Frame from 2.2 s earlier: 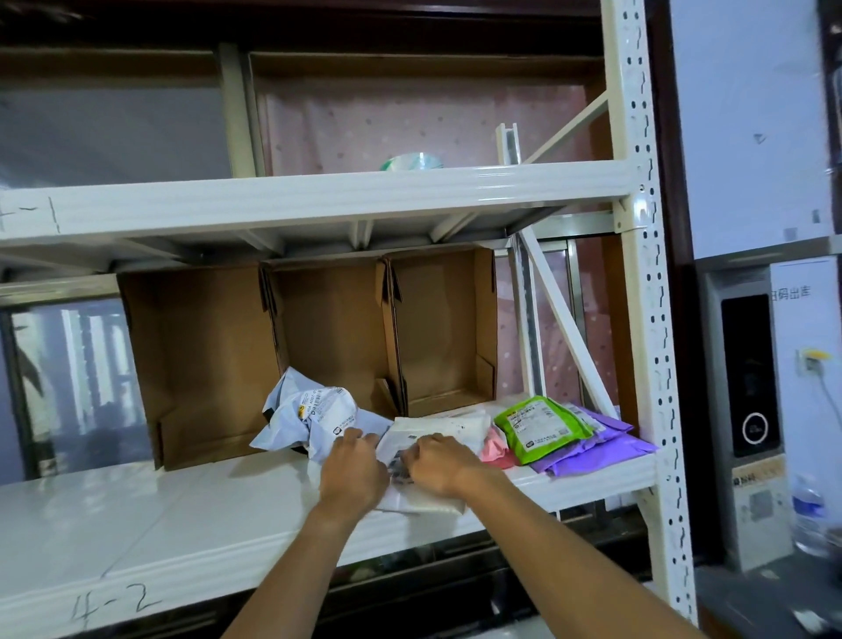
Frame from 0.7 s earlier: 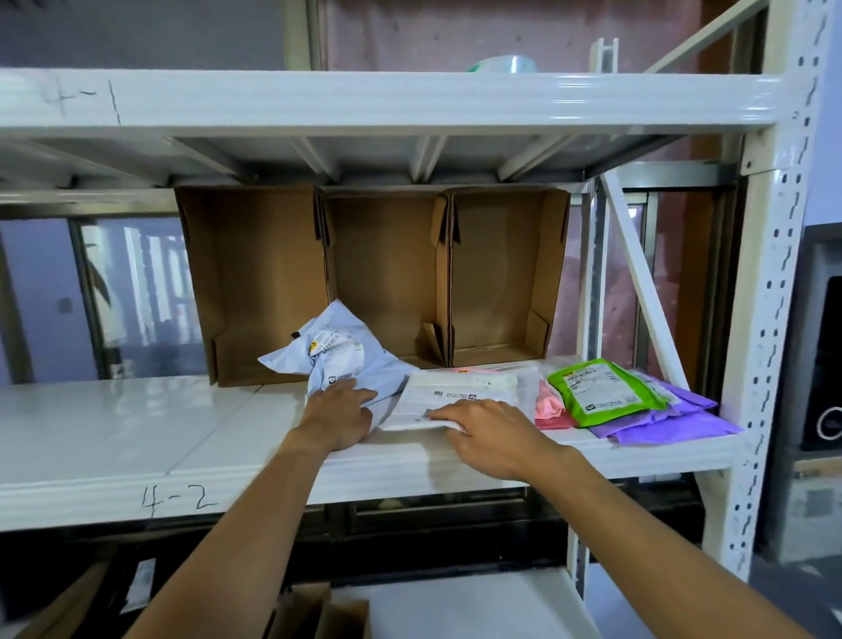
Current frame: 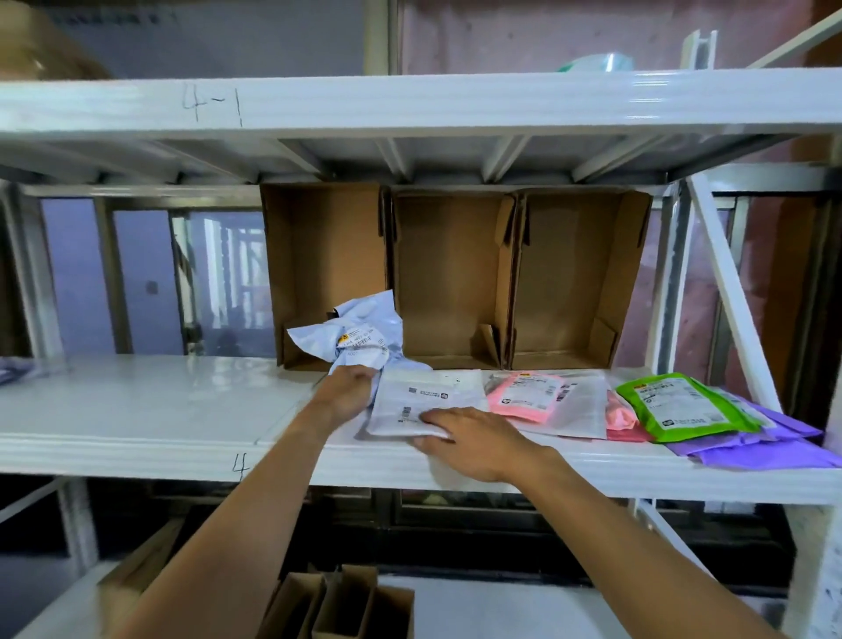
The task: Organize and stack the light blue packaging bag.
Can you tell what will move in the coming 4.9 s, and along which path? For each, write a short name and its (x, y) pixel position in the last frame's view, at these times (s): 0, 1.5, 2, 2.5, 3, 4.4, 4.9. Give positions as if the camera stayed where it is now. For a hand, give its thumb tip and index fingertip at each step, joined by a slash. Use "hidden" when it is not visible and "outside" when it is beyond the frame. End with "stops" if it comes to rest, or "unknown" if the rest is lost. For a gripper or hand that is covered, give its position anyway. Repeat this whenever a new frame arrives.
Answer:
white padded envelope: (426, 401) (441, 408) (465, 367) (491, 368) (459, 371) (433, 409) (434, 408)
left hand: (366, 382)/(377, 385) (423, 442)/(428, 437) (467, 350)/(469, 333) (470, 303)/(465, 324) (407, 367)/(385, 336) (443, 401)/(431, 409) (430, 401)/(437, 400)
right hand: (415, 436)/(418, 408) (480, 446)/(473, 421) (447, 437)/(468, 404) (509, 395)/(495, 392) (487, 398)/(477, 389) (435, 418)/(443, 402) (429, 419)/(435, 405)

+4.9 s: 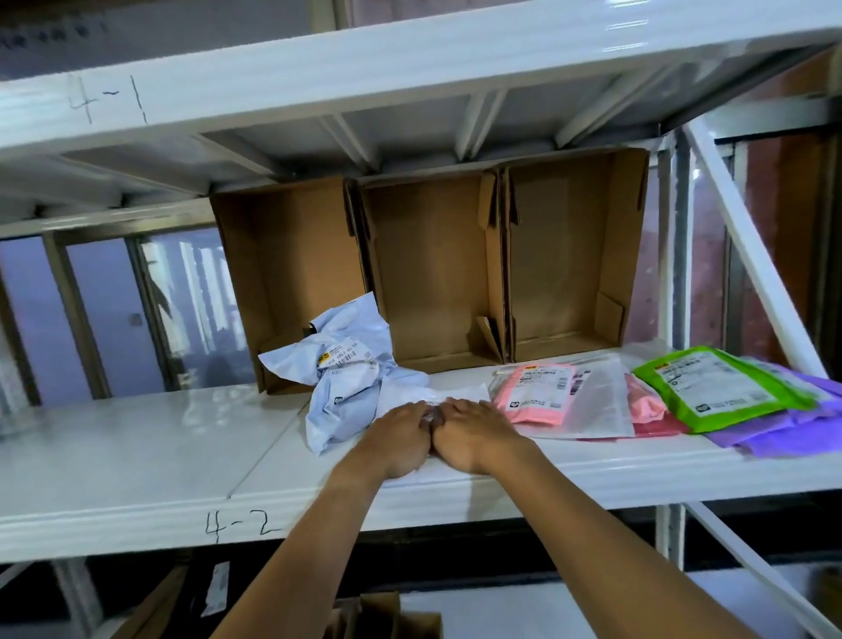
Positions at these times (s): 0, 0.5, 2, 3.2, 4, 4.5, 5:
white padded envelope: (434, 422) (434, 422) (406, 428) (459, 427) (595, 389) (590, 392) (594, 401)
left hand: (428, 415)/(436, 411) (432, 415)/(434, 401) (424, 436)/(393, 416) (457, 456)/(442, 410) (535, 425)/(537, 393) (544, 425)/(534, 396) (398, 425)/(383, 398)
right hand: (429, 436)/(435, 417) (434, 431)/(435, 411) (431, 433)/(433, 424) (495, 429)/(454, 420) (571, 425)/(574, 393) (573, 427)/(570, 395) (500, 412)/(497, 363)

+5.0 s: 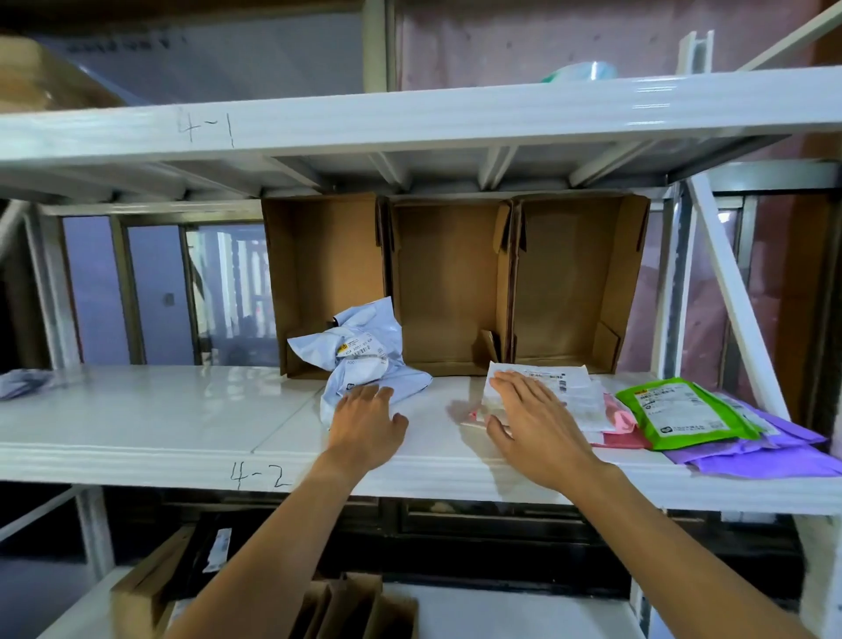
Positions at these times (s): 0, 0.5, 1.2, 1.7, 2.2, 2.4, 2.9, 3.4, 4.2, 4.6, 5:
light blue packaging bag: (359, 358) (361, 362) (360, 359) (359, 361) (373, 361) (385, 355) (403, 362) (413, 372) (430, 351) (428, 348) (430, 333)
left hand: (399, 412)/(389, 390) (387, 413)/(374, 393) (358, 416)/(355, 392) (368, 415)/(352, 404) (388, 403)/(352, 388) (385, 410)/(355, 386) (368, 419)/(370, 404) (372, 415)/(378, 385) (372, 415)/(372, 389) (374, 375)/(371, 400) (361, 320)/(371, 333)
right hand: (486, 409)/(489, 369) (393, 419)/(396, 386) (406, 412)/(405, 391) (411, 411)/(421, 386) (407, 416)/(420, 390) (418, 404)/(433, 370) (423, 305)/(438, 261) (378, 335)/(379, 333) (414, 271)/(415, 275) (473, 265)/(484, 281) (469, 373)/(471, 353)

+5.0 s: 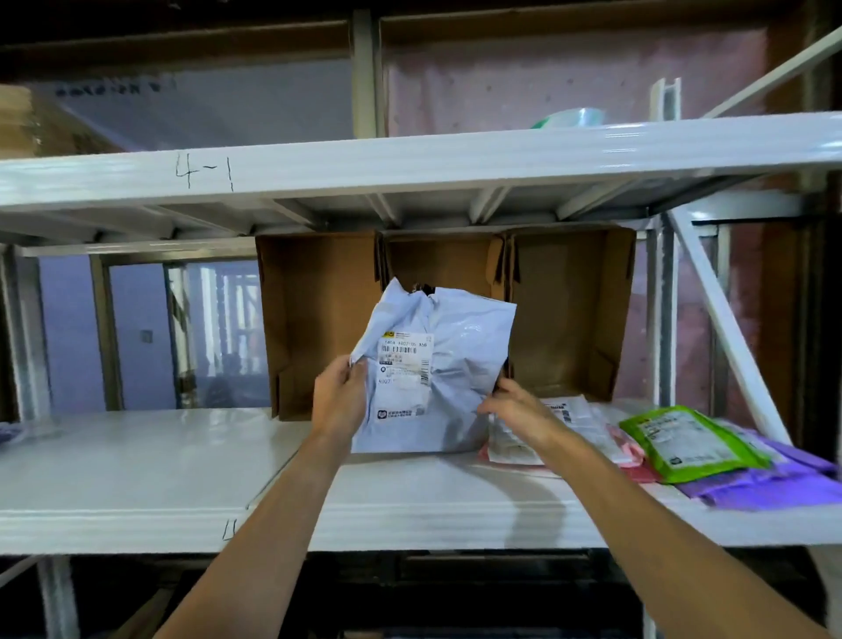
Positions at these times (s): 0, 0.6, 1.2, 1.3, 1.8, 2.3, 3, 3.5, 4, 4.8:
light blue packaging bag: (429, 369) (399, 434) (403, 453) (404, 453) (401, 454) (402, 458) (399, 456) (404, 462) (404, 464) (394, 450)
left hand: (361, 360)/(372, 373) (332, 409)/(331, 415) (401, 447)/(380, 443) (408, 440)/(382, 444) (405, 438)/(398, 446) (380, 446)/(382, 442) (392, 440)/(403, 425) (398, 445)/(391, 424) (397, 443)/(378, 422) (381, 449)/(380, 456)
right hand: (474, 411)/(473, 389) (461, 416)/(471, 433) (410, 441)/(409, 450) (412, 440)/(410, 447) (406, 445)/(412, 455) (413, 448)/(428, 458) (386, 442)/(388, 410) (400, 439)/(408, 421) (411, 435)/(423, 422) (401, 444)/(404, 449)

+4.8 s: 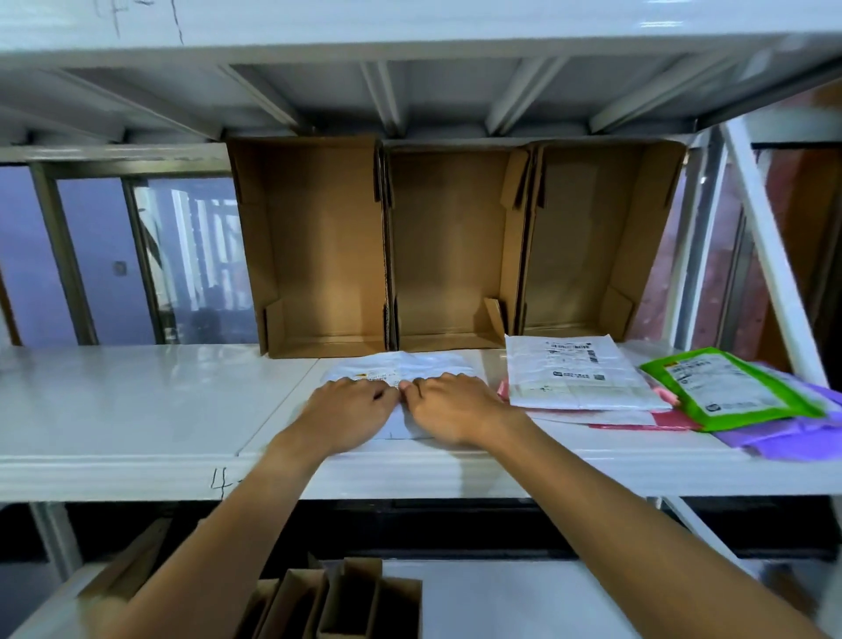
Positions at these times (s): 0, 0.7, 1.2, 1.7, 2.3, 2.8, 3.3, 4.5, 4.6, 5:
light blue packaging bag: (401, 393) (401, 391) (404, 390) (400, 395) (403, 396) (405, 399) (404, 403) (406, 400) (398, 400) (393, 424)
left hand: (388, 392)/(385, 398) (330, 401)/(338, 397) (365, 390)/(341, 392) (354, 398)/(328, 400) (393, 392)/(400, 399) (407, 379)/(411, 385) (406, 387)/(397, 387) (394, 379)/(394, 385) (410, 434)/(391, 395) (358, 454)/(335, 405)
right hand: (410, 387)/(412, 391) (454, 386)/(452, 392) (464, 405)/(455, 392) (451, 401)/(465, 395) (416, 396)/(414, 413) (393, 385)/(404, 382) (398, 385)/(419, 391) (416, 355)/(424, 357) (416, 389)/(424, 391) (452, 468)/(429, 400)

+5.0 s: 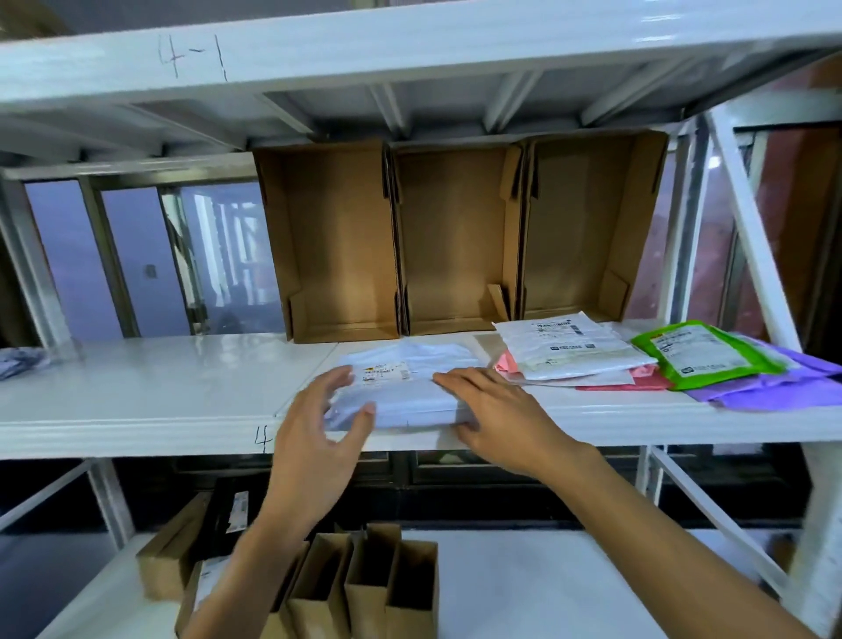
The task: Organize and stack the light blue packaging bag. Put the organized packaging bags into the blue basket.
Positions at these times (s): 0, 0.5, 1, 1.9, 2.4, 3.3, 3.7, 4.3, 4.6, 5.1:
light blue packaging bag: (403, 385) (413, 429) (478, 495) outside outside outside outside outside outside outside
left hand: (374, 406)/(354, 368) (361, 472)/(367, 454) (417, 589)/(419, 550) outside outside outside outside outside outside outside
right hand: (454, 422)/(433, 367) (487, 497)/(477, 413) (568, 576)/(562, 546) outside outside outside outside outside outside outside

